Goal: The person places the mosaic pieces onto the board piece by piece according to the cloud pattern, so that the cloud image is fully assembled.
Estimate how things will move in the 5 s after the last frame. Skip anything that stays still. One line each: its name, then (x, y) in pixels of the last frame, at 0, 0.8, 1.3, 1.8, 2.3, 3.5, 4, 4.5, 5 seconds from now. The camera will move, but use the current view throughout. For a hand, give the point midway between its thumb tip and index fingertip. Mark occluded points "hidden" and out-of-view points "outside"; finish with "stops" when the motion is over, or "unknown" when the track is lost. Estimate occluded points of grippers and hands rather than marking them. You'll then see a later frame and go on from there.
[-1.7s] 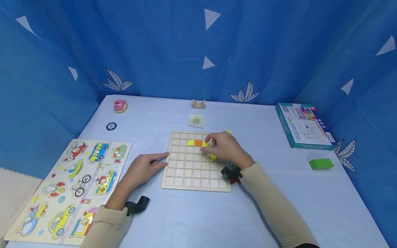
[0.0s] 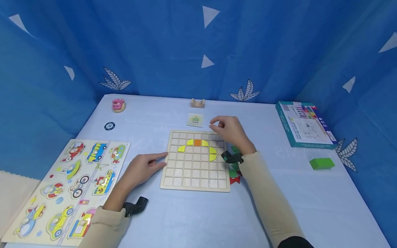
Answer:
yellow quarter-circle tile: hidden (227, 132) (226, 131) (200, 142) (179, 161) (181, 155) stops
right hand: (209, 127) (229, 133) (229, 132) (201, 143) (179, 159) (179, 157) (183, 152) (220, 155) (240, 168)

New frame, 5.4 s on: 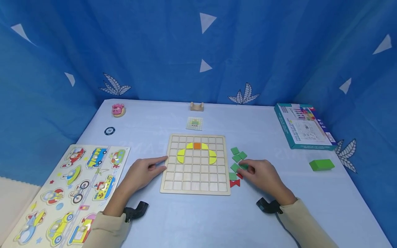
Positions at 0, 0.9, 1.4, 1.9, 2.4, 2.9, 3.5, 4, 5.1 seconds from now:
green square tile: (235, 167) (235, 167) (234, 167) (231, 165) (204, 157) (190, 152) stops
right hand: (239, 170) (237, 172) (238, 171) (234, 169) (206, 159) (191, 154) (191, 152) (231, 156) (249, 170)

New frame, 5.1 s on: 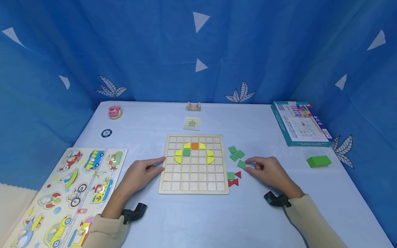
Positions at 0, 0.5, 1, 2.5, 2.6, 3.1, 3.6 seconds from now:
green square tile: (242, 165) (241, 164) (241, 164) (207, 154) (203, 154) (195, 153) (194, 153)
right hand: (246, 169) (246, 169) (245, 169) (210, 158) (206, 157) (198, 154) (197, 153)

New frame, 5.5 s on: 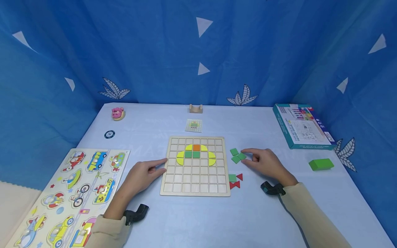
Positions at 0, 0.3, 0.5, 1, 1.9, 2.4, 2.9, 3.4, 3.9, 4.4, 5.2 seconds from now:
green square tile: (242, 156) (242, 156) (242, 156) (242, 154) (209, 157) (204, 154) stops
right hand: (242, 159) (243, 159) (243, 159) (243, 158) (208, 157) (203, 156) (203, 156) (222, 146) (238, 155) (237, 162) (236, 163)

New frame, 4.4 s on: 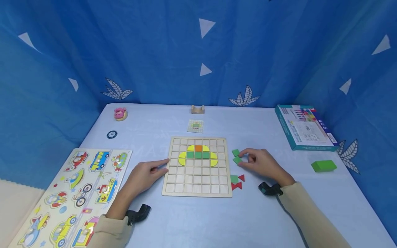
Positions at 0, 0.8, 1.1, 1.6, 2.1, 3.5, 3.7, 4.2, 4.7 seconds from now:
green square tile: (237, 160) (237, 160) (236, 160) (229, 158) (208, 162) stops
right hand: (239, 163) (238, 164) (238, 164) (231, 162) (210, 165) (243, 163) (240, 158) (238, 152) (237, 154)

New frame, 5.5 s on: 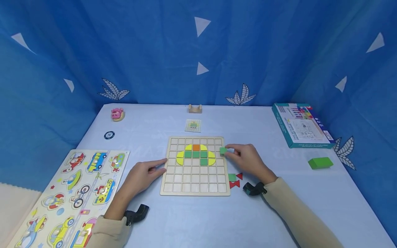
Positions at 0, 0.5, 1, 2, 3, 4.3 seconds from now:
green square tile: (223, 151) (207, 156) (196, 161) stops
green square tile: (232, 177) (232, 177) (232, 177) (232, 177) (232, 177) (216, 169)
right hand: (225, 153) (207, 158) (196, 164) (230, 174) (234, 180) (218, 172)

